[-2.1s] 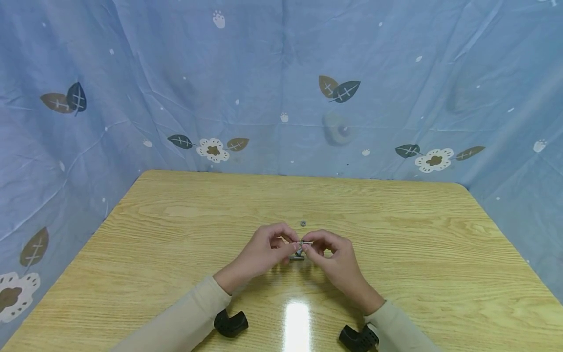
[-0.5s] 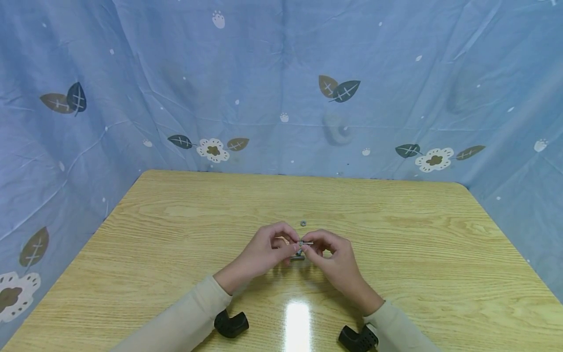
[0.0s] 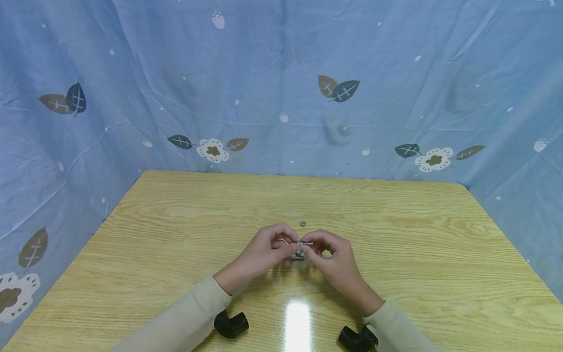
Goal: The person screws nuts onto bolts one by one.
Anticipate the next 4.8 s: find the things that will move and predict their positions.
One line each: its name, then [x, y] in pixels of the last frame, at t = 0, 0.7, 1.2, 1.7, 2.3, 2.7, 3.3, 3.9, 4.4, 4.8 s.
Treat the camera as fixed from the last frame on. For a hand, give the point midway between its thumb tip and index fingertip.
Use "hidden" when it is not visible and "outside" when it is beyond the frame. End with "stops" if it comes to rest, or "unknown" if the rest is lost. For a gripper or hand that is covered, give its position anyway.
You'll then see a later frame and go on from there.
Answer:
small thin silver bolt: [305, 243] [303, 241] [289, 237] [288, 242] stops
small silver nut: [302, 243] [299, 241] [287, 237] [285, 241] stops
long silver bolt: [301, 251] [301, 251] [301, 251] [301, 251] [301, 251] [303, 241] [303, 242] [302, 234] [298, 228] [298, 228]
left hand: [301, 246] [298, 243] [287, 241] [285, 244] [287, 247] [287, 245] [286, 246] [285, 241] [293, 234] [292, 233]
right hand: [304, 246] [304, 242] [312, 235] [311, 237] [311, 238] [308, 240] [308, 247] [308, 240] [306, 233] [304, 232]

